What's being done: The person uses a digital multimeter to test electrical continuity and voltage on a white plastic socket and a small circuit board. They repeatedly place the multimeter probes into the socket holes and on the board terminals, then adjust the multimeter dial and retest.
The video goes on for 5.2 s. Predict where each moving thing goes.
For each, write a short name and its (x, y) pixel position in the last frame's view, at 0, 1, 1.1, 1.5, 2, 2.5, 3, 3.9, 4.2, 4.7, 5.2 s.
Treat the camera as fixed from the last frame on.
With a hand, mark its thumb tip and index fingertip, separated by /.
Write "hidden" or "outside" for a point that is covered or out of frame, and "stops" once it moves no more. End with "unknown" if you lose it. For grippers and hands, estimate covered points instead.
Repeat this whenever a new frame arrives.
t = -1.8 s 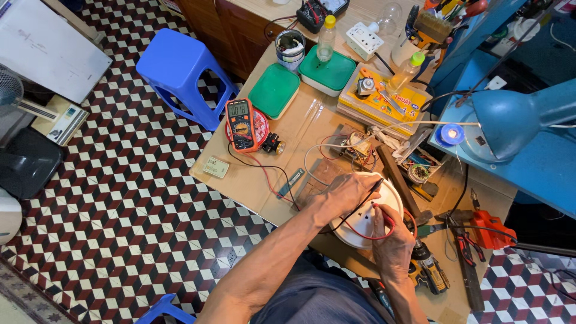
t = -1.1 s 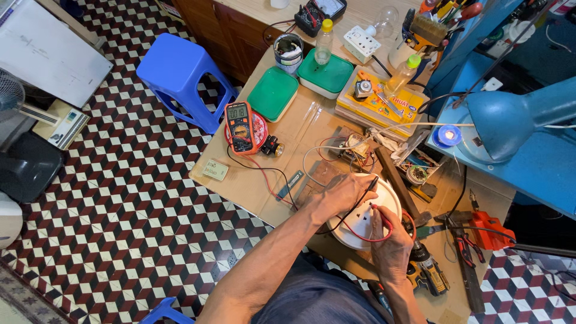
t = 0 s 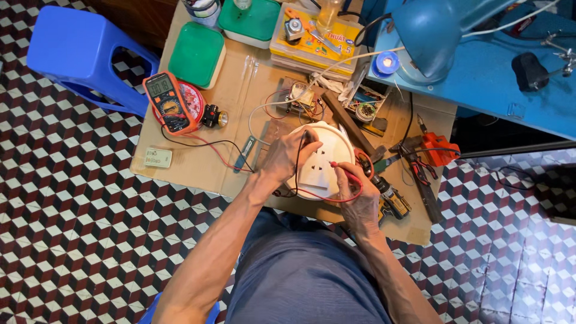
red multimeter probe: (345, 172) (337, 181) (337, 181) (338, 178) (335, 185) (338, 186) (348, 178) (264, 138) stops
black multimeter probe: (304, 140) (304, 173) (303, 172) (309, 152) (318, 155) (318, 157) (255, 165) (243, 154) stops
round white lid with socket: (320, 162) (320, 162) (320, 162) (320, 162) (320, 162) (320, 162) (320, 162) (314, 168) (314, 170) (313, 166) (354, 197)
left hand: (319, 147)/(314, 141) (316, 172)/(314, 166) (316, 172)/(315, 166) (321, 160)/(315, 156) (326, 164)/(319, 159) (326, 166)/(322, 160) (258, 162)/(262, 152) (263, 148)/(261, 135) (284, 161)/(277, 153) (286, 158)/(281, 149) (333, 214)/(334, 200)
right hand: (337, 172)/(338, 166) (333, 179)/(335, 171) (333, 179)/(335, 171) (330, 175)/(333, 170) (328, 184)/(332, 176) (327, 187)/(331, 177) (341, 187)/(343, 172) (306, 120)/(318, 128) (309, 110)/(322, 128) (326, 98)/(329, 127) (417, 144)/(400, 172)

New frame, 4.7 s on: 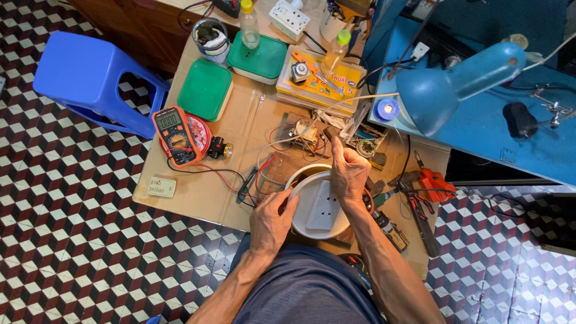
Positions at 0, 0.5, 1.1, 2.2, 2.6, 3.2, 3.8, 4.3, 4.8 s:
red multimeter probe: (265, 164) (265, 164) (265, 164) (264, 172) (249, 177) (288, 236) (348, 261) (358, 226) (361, 224)
black multimeter probe: (245, 185) (245, 185) (245, 185) (245, 185) (245, 185) (235, 181) (243, 167) (297, 236) (320, 250)
round white lid with socket: (321, 205) (369, 248) (333, 218) (323, 212) stops
left hand: (296, 201)/(292, 191) (350, 272)/(351, 259) (326, 264)/(339, 254) (260, 180)/(255, 186) (233, 201)/(235, 201) (235, 186)/(231, 179) (242, 174)/(236, 171) (283, 249)/(301, 239) (321, 261)/(327, 251)
right hand: (336, 141)/(337, 169) (428, 199)/(411, 224) (376, 225)/(368, 213) (261, 256)/(263, 246) (246, 241)/(245, 239) (271, 256)/(287, 241) (314, 259)/(326, 254) (368, 235)/(366, 226) (367, 229)/(365, 222)

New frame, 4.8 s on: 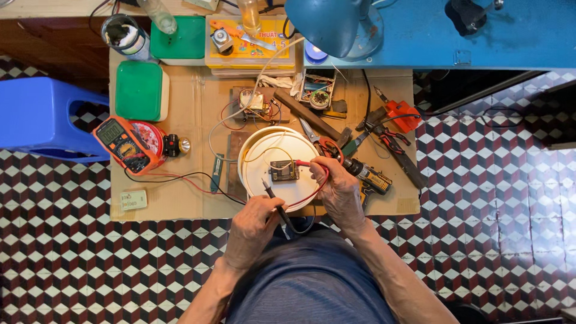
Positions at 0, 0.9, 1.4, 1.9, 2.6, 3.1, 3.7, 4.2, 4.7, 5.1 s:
black multimeter probe: (276, 202) (272, 190) (276, 187) (288, 187) (297, 183) (299, 181) (301, 180) (315, 183) (318, 180) (322, 181)
left hand: (280, 212)/(279, 201) (275, 190)/(272, 182) (282, 186)/(277, 178) (287, 194)/(287, 181) (293, 202)/(296, 187) (296, 199)/(295, 186) (299, 196)/(298, 182) (311, 187)/(306, 180) (313, 185)/(308, 177) (313, 188)/(309, 175)
right hand: (315, 168)/(313, 162) (306, 176)/(307, 167) (306, 175)/(307, 166) (307, 174)/(307, 167) (312, 172)/(313, 163) (313, 170)/(313, 162) (311, 164)/(312, 157) (314, 169)/(313, 163) (314, 171)/(312, 165) (332, 173)/(322, 163)

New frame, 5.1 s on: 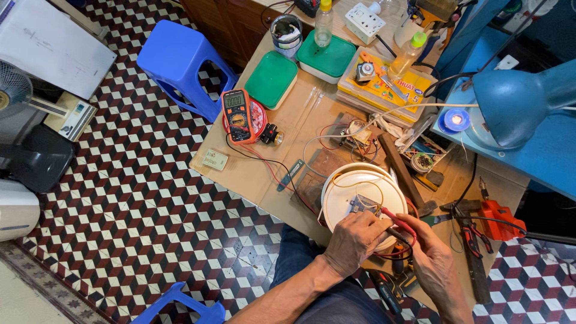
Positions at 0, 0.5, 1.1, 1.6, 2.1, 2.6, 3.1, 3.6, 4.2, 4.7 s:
red multimeter probe: (396, 221) (391, 223) (376, 208) (381, 217) (388, 224) (392, 229) (392, 228) (393, 228) (388, 224) (384, 220)
black multimeter probe: (395, 234) (393, 237) (370, 216) (375, 223) (382, 230) (386, 236) (385, 235) (387, 236) (382, 231) (377, 226)
left hand: (387, 236)/(390, 222) (383, 235)/(383, 226) (282, 202)/(290, 190) (235, 146)/(235, 144) (243, 132)/(243, 130) (244, 133)/(242, 132) (242, 133)/(240, 131) (240, 135)/(240, 131) (239, 132)/(239, 126) (244, 139)/(240, 137)
right hand: (410, 233)/(402, 217) (387, 229)/(397, 219) (375, 208)/(378, 204) (386, 216)/(390, 218) (392, 224)/(395, 229) (398, 232)/(402, 236) (396, 230)/(399, 236) (399, 231)/(402, 236) (394, 224)/(397, 231) (388, 220)/(390, 225)

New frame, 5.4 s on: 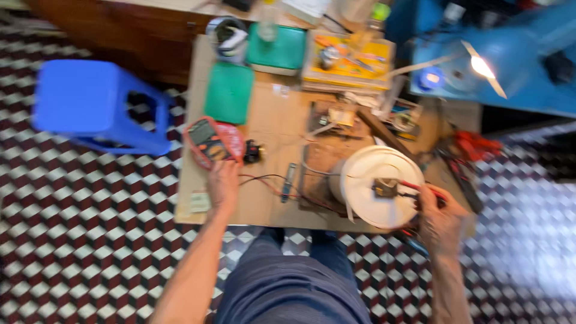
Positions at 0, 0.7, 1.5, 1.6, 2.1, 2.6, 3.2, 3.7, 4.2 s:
red multimeter probe: (418, 188) (409, 183) (405, 189) (400, 192) (403, 195) (411, 191) stops
black multimeter probe: (412, 196) (406, 190) (401, 195) (400, 196) (398, 200) (403, 197) (405, 196) (404, 196) (409, 197)
left hand: (238, 164)/(236, 163) (346, 192)/(341, 182) (399, 178)/(394, 174) (401, 179)/(396, 175) (398, 179)/(391, 180) (389, 181)/(385, 177) stops
right hand: (427, 187)/(425, 187) (431, 183)/(426, 182) (436, 196)/(442, 188) (431, 198)/(439, 190) (436, 202)/(444, 193) (441, 190)/(439, 185) (441, 190)/(438, 186) (436, 188)/(434, 184) (428, 190)/(427, 187)

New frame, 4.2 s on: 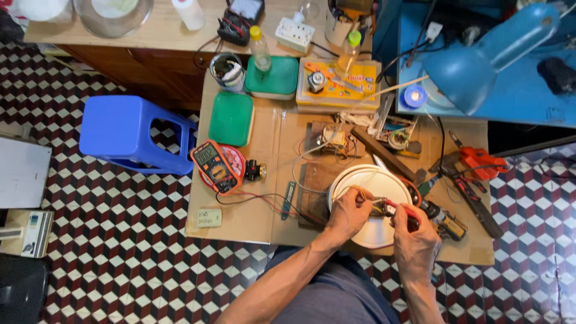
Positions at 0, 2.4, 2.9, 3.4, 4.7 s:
red multimeter probe: (401, 210) (278, 145) stops
black multimeter probe: (396, 217) (265, 176) stops
black analog multimeter: (240, 20) outside outside hidden (225, 294)
left hand: (368, 202)/(368, 198) (218, 13)/outside outside outside (232, 283)/(222, 259)

